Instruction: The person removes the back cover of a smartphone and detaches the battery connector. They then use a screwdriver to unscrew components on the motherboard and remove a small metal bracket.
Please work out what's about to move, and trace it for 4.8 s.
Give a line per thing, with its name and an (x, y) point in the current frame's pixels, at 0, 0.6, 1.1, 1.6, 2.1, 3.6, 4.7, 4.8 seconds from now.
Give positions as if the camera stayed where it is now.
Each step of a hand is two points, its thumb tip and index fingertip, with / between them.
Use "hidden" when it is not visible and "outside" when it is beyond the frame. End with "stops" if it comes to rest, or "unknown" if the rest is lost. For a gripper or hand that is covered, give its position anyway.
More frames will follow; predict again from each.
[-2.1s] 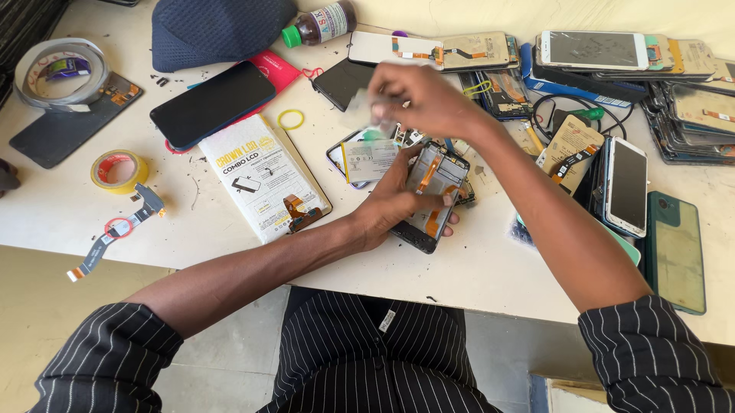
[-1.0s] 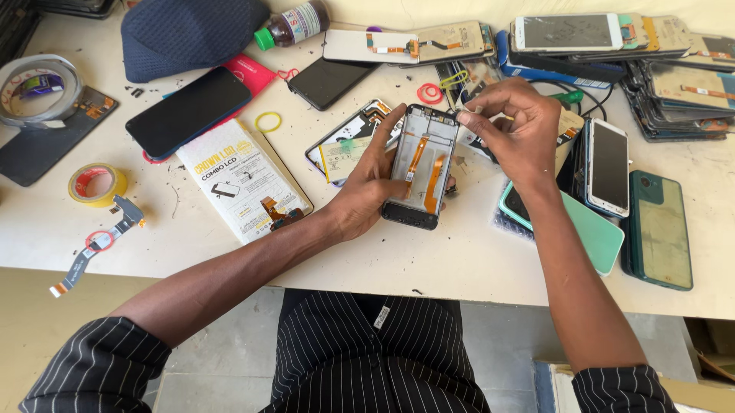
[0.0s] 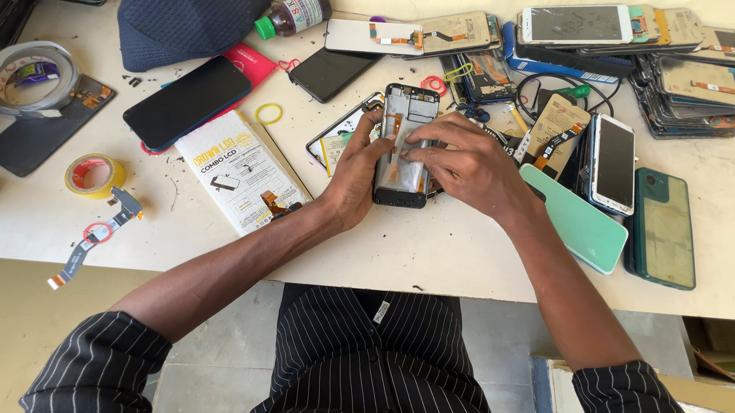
opened smartphone chassis: (405, 146) (404, 145) (400, 136) (390, 147) (390, 149) (418, 235) (410, 191) (406, 179)
silver phone battery with yellow edges: (336, 151) (336, 151) (336, 151) (336, 151) (336, 151) (331, 167) (420, 105) (439, 106)
left hand: (391, 138)/(397, 115) (399, 140)/(391, 118) (397, 140)/(385, 109) (404, 138)/(374, 121) (404, 141)/(378, 120) (425, 243)/(432, 187) (414, 187)/(419, 134) (409, 178)/(408, 132)
right hand: (423, 162)/(408, 158) (420, 169)/(417, 155) (420, 145)/(426, 133) (409, 152)/(428, 122) (412, 148)/(424, 122) (367, 181)/(334, 125) (419, 111)/(416, 86) (434, 112)/(439, 78)

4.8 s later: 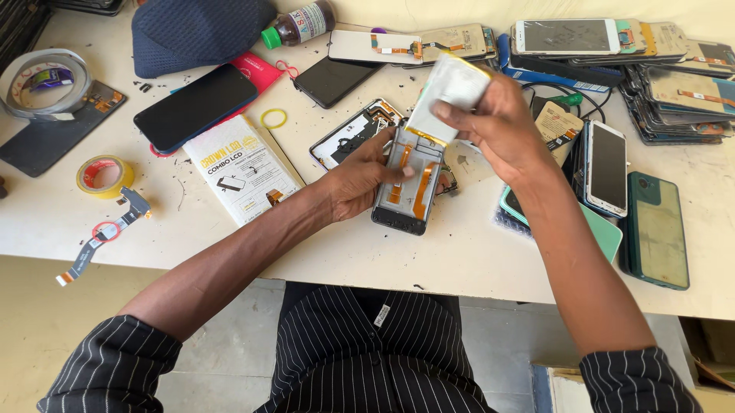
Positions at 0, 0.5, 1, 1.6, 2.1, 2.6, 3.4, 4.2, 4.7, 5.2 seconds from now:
opened smartphone chassis: (410, 178) (402, 152) (399, 148) (400, 149) (402, 148) (403, 147) (412, 150) (422, 183) (422, 199) (419, 204)
silver phone battery with yellow edges: (448, 100) (424, 169) (406, 151) (406, 157) (408, 156) (406, 156) (413, 160) (421, 190) (418, 207) (416, 211)
left hand: (413, 175)/(412, 133) (382, 116)/(397, 122) (375, 113)/(386, 110) (382, 126)/(388, 108) (383, 125)/(388, 107) (402, 135)/(401, 110) (412, 149)/(402, 111) (422, 190)/(416, 143) (432, 192)/(428, 160) (430, 196)/(423, 163)
right hand: (438, 113)/(443, 82) (434, 174)/(422, 164) (423, 163)/(410, 150) (414, 200)/(404, 161) (410, 197)/(407, 155) (406, 196)/(406, 153) (422, 173)/(423, 140) (456, 148)/(462, 145) (413, 126)/(399, 115) (381, 133)/(371, 131)

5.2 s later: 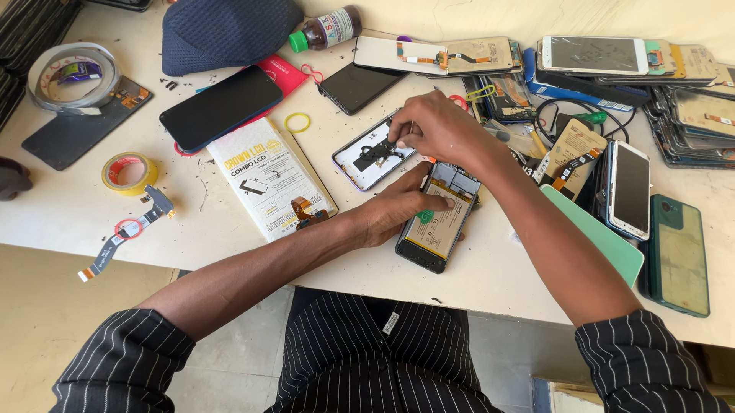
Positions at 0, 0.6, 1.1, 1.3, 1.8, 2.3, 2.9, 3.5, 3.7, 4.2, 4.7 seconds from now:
opened smartphone chassis: (439, 216) (440, 213) (439, 214) (439, 211) (436, 225) (408, 173) (418, 181) (420, 187) (421, 187) (423, 185) (427, 184)
silver phone battery with yellow edges: (436, 224) (437, 221) (437, 222) (437, 219) (431, 231) (406, 183) (415, 188) (418, 195) (419, 193) (422, 192) (425, 191)
green phone motherboard: hidden hidden hidden hidden hidden (454, 198) (454, 119) (443, 135) (444, 133) stops
left hand: (451, 209)/(444, 175) (450, 208)/(444, 173) (452, 207)/(443, 172) (450, 206)/(444, 173) (449, 220)/(459, 196) (420, 156)/(416, 131) (430, 172)/(409, 126) (432, 174)/(408, 130) (432, 175)/(410, 129) (442, 170)/(428, 113) (442, 174)/(419, 143)
right hand: (404, 143)/(395, 140) (418, 125)/(407, 114) (398, 164)/(398, 156) (407, 141)/(406, 133) (440, 129)/(433, 117) (468, 206)/(467, 183) (475, 128)/(474, 116) (464, 143)/(465, 132) stops

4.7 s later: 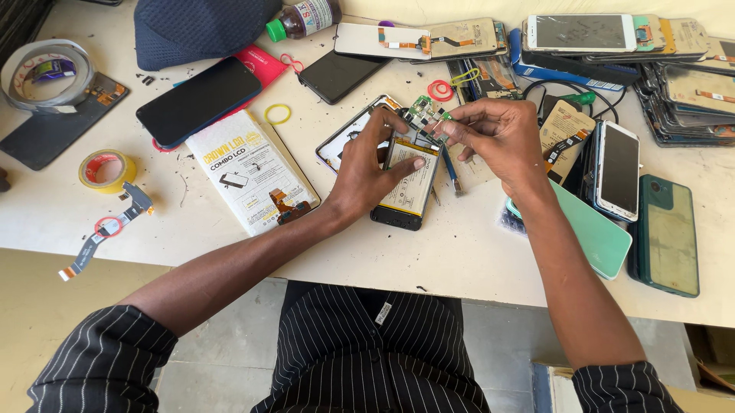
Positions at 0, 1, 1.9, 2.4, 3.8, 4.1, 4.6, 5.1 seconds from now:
silver phone battery with yellow edges: (408, 180) (408, 180) (409, 180) (408, 181) (415, 194) stops
green phone motherboard: (428, 117) (432, 120) (427, 124) (424, 128) (423, 141) stops
left hand: (424, 162)/(399, 131) (425, 167)/(407, 143) (423, 169)/(408, 147) (415, 153)/(394, 114) (406, 140)/(405, 137) (404, 130)/(406, 143) (401, 129)/(399, 148) (412, 141)/(408, 145)
right hand: (448, 128)/(448, 120) (452, 126)/(453, 117) (447, 134)/(447, 122) (442, 134)/(446, 120) (444, 139)/(432, 141) (443, 140)/(433, 138) (452, 139)/(436, 136) (443, 151)/(439, 141)

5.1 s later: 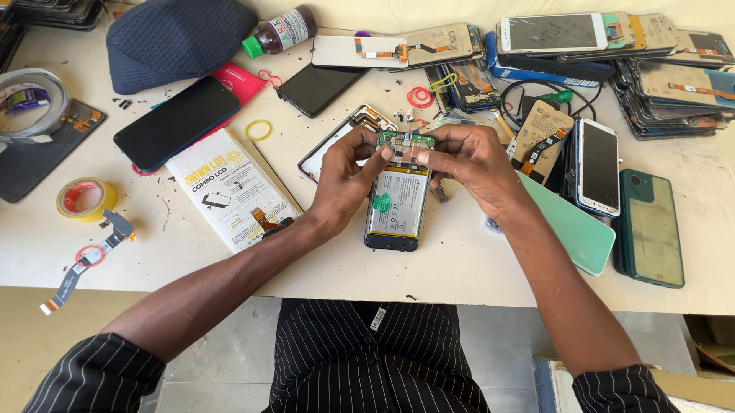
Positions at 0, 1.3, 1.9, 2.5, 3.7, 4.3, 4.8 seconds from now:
green phone motherboard: (405, 149) (415, 155) (412, 149) (413, 150) (411, 147) (414, 145) (413, 136)
left hand: (391, 151)/(387, 154) (388, 152)/(399, 156) (387, 154)/(395, 145) (388, 156)/(394, 143) (387, 158)/(395, 147) (389, 158)/(395, 141) (390, 152)/(394, 135)
right hand: (421, 159)/(417, 150) (422, 143)/(415, 135) (447, 127)/(421, 128) (429, 158)/(424, 148) (434, 156)/(422, 145) (426, 153)/(422, 136) (406, 164)/(405, 143)

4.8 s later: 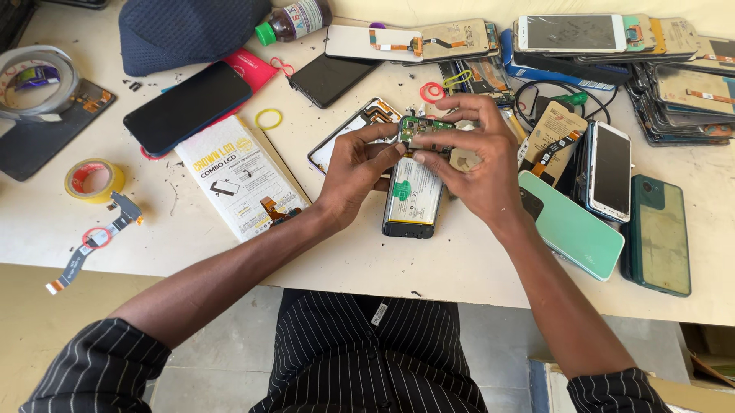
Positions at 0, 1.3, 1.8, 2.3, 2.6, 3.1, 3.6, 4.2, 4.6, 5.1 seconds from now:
opened smartphone chassis: (417, 178) (423, 178) (424, 182) (424, 183) (426, 183) (426, 180) (426, 183) (426, 188) stops
silver phone battery with yellow edges: (415, 192) (419, 193) (422, 197) (420, 197) (423, 197) (423, 193) (424, 198) (425, 202) stops
green phone motherboard: (426, 132) (435, 135) (436, 138) (435, 139) (439, 139) (438, 137) (438, 140) (438, 146) stops
left hand: (402, 147)/(406, 130) (408, 153)/(411, 125) (411, 155)/(413, 126) (409, 154)/(409, 127) (415, 152)/(416, 127) (414, 160)/(412, 126) (420, 172)/(415, 125) (419, 176)/(415, 129) stops
right hand: (417, 160)/(418, 138) (426, 160)/(433, 117) (423, 160)/(428, 122) (419, 158)/(427, 122) (424, 155)/(434, 122) (430, 157)/(429, 118) (426, 158)/(426, 120) (423, 165)/(425, 131) (427, 165)/(427, 128) (427, 168)/(433, 136)

